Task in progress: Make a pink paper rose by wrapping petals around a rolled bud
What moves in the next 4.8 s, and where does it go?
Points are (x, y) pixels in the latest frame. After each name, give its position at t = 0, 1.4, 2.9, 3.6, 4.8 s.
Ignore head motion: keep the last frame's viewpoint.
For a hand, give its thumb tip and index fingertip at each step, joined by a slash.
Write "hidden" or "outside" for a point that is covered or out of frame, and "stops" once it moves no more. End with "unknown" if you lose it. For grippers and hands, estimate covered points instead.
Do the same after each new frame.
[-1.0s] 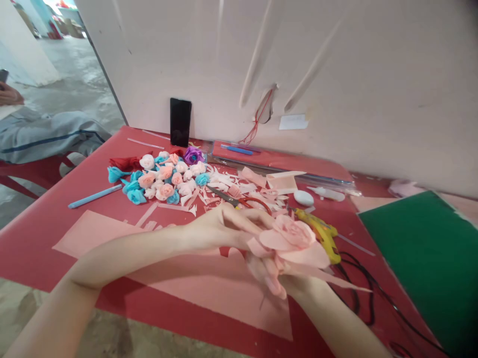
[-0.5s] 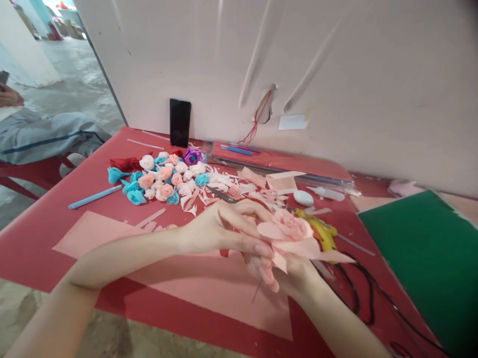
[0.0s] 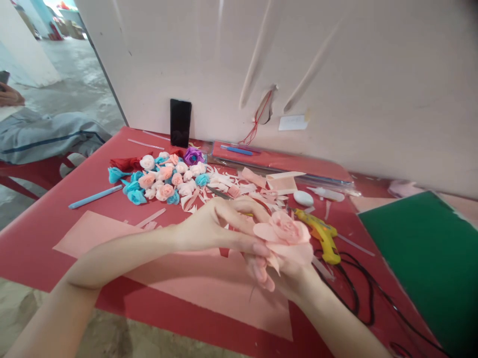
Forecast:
pink paper rose: (286, 235) (272, 224) (269, 222) (274, 213) (275, 215)
left hand: (268, 254)/(278, 256) (261, 240)/(258, 245) (271, 235)/(259, 239) (270, 231)/(273, 228) (273, 235)/(270, 230)
right hand: (270, 254)/(253, 269) (247, 241)/(250, 245) (267, 234)/(266, 243) (262, 227)/(265, 227) (260, 230)/(251, 234)

